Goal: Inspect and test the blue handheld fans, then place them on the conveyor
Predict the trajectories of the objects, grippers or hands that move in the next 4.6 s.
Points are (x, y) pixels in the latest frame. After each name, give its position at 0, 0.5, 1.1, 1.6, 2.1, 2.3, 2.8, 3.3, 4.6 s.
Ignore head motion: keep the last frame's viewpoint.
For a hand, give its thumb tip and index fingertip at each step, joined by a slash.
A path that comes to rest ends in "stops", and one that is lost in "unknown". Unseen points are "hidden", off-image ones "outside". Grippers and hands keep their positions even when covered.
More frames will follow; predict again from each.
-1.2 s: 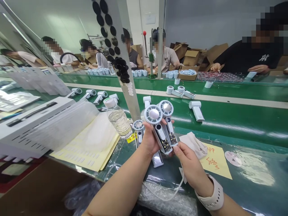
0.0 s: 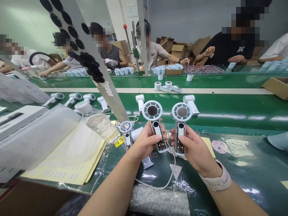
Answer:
light blue handheld fan: (156, 125) (156, 126) (161, 128) (160, 128) (162, 131) (163, 131) (160, 133) (163, 132) (161, 143)
light blue handheld fan: (181, 128) (180, 129) (180, 130) (182, 129) (184, 132) (186, 132) (190, 135) (188, 131) (192, 137)
left hand: (162, 137)/(161, 123) (164, 135)/(161, 123) (167, 134)/(165, 130) (167, 131)/(163, 128) (159, 126)/(159, 126) (159, 129)/(159, 125) (166, 138)/(163, 130) (163, 129)/(165, 126) (168, 150)/(167, 134)
right hand: (177, 134)/(175, 130) (176, 135)/(174, 130) (178, 131)/(174, 131) (179, 130)/(176, 133) (192, 125)/(177, 128) (192, 126)/(180, 126) (195, 126)/(187, 130) (195, 124)/(188, 118) (186, 151)/(194, 128)

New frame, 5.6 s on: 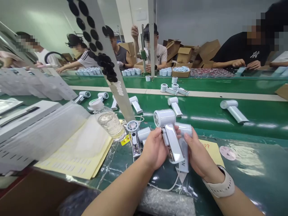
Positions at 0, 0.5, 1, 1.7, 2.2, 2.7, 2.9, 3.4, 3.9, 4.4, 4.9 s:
light blue handheld fan: (169, 133) (173, 133) (173, 139) (239, 132) hidden hidden hidden hidden hidden hidden hidden
light blue handheld fan: (184, 146) (176, 164) (214, 150) (250, 136) hidden hidden hidden hidden hidden hidden hidden
light blue handheld fan: (234, 111) (234, 111) (234, 111) (234, 111) (234, 111) (249, 96) (225, 96) (160, 114) (157, 129) (148, 124) (148, 126)
light blue handheld fan: (175, 106) (175, 106) (175, 106) (175, 106) (175, 106) (175, 106) (175, 106) (180, 109) hidden (161, 123) (159, 122)
white charging cable: (169, 190) (169, 190) (169, 190) (169, 190) (169, 190) (169, 190) (169, 190) (169, 190) (171, 186) (169, 197) (167, 199)
left hand: (163, 127)/(174, 126) (176, 134)/(176, 121) (176, 139)/(171, 119) (170, 131)/(166, 114) (173, 140)/(179, 134) (178, 151)/(184, 140) (181, 155)/(186, 143) (178, 135)/(177, 127) (157, 119)/(165, 127) (137, 118)/(154, 123) (134, 120)/(153, 126)
right hand: (184, 131)/(184, 124) (181, 136)/(175, 126) unknown

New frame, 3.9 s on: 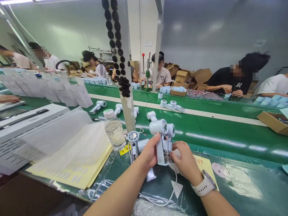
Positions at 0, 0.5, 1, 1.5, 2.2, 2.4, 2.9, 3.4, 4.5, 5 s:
light blue handheld fan: (159, 139) (151, 135) (150, 136) (152, 138) (151, 139) (155, 141) (171, 148) (160, 136) (165, 137) (165, 138)
light blue handheld fan: (169, 142) (163, 132) (163, 132) (164, 134) (164, 130) (166, 130) (175, 129) (189, 142) stops
white charging cable: (167, 202) (165, 213) (164, 212) (167, 214) (165, 213) (166, 213) (169, 198) stops
left hand: (159, 131)/(165, 139) (143, 129)/(155, 135) (141, 130)/(155, 137) (141, 131)/(157, 139) (140, 133)/(157, 139) (145, 138)/(160, 143) (170, 149)/(172, 143) (168, 137)/(164, 135) (172, 146)/(170, 136) (172, 148)/(169, 138)
right hand: (170, 153)/(170, 155) (159, 160)/(159, 170) (163, 158)/(161, 168) (162, 159)/(158, 170) (168, 153)/(166, 165) (167, 153)/(169, 168) (177, 148)/(172, 141) (174, 150)/(176, 145) (180, 148)/(178, 141) (179, 149)/(178, 142)

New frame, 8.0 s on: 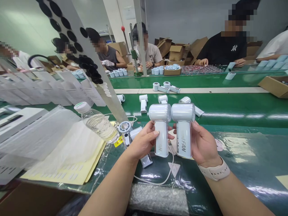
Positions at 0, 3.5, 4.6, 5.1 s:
light blue handheld fan: (161, 128) hidden (157, 133) (155, 123)
clear plastic bottle: (99, 124) (151, 185) (180, 178) (98, 123)
right hand: (191, 120)/(183, 119) (162, 168)/(151, 155) (186, 156)/(172, 167) (86, 130)/(101, 115)

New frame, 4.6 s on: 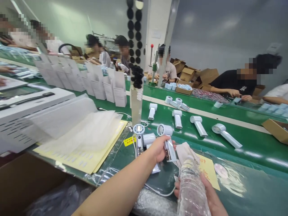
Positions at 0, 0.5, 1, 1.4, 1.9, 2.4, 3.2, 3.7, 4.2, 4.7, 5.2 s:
light blue handheld fan: (167, 142) (167, 132) (165, 134) (172, 142) (184, 156) (181, 155) (269, 169) hidden hidden hidden hidden
light blue handheld fan: (226, 136) (226, 136) (226, 136) (226, 136) (226, 136) (226, 136) (226, 136) (260, 129) (230, 124) (170, 133) (158, 130)
light blue handheld fan: (198, 125) (198, 125) (198, 125) (198, 125) (198, 125) (198, 125) (198, 125) (198, 125) (255, 118) (182, 127) (169, 129)
clear plastic bottle: (191, 189) (125, 118) (123, 121) stops
white wiping cloth: (185, 154) (185, 152) (185, 150) (185, 149) (193, 159) (197, 163) (198, 157) (201, 153) (203, 148) (189, 169) (189, 169)
left hand: (170, 138)/(172, 139) (170, 137)/(174, 140) (171, 132)/(174, 134) (169, 132)/(179, 142) (192, 148)/(185, 158) (184, 143)/(186, 160) (186, 143)/(184, 147) unknown
right hand: (198, 170)/(182, 178) (117, 121)/(128, 112) (163, 135)/(167, 120) (194, 152)/(193, 155) (185, 145)/(186, 134) (189, 152)/(187, 135) (272, 175)/(269, 158) (247, 144)/(246, 141) (219, 133)/(223, 134) (170, 148)/(173, 139) (172, 151)/(171, 150)

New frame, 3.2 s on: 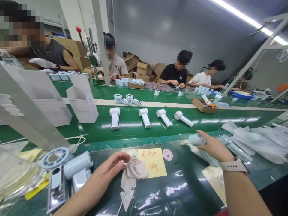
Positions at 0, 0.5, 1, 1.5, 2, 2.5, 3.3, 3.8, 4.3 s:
light blue handheld fan: (184, 118) (183, 117) (167, 118) (106, 151) (79, 158) (73, 163) (67, 169) (74, 165) (82, 166)
light blue handheld fan: (164, 118) (164, 118) (175, 116) (129, 134) (116, 141) (112, 141) (111, 142) (112, 144) (120, 147)
white charging cable: (121, 207) (121, 207) (121, 207) (121, 207) (121, 207) outside outside outside outside
white wiping cloth: (133, 174) (133, 169) (133, 163) outside stops
right hand: (199, 144)/(196, 131) (186, 124)/(185, 122) (167, 123)/(171, 122) (111, 169)/(116, 153) (117, 169)/(115, 169) (91, 190)/(104, 197) (103, 176)/(110, 190) (108, 171)/(116, 184) (156, 133)/(155, 135)

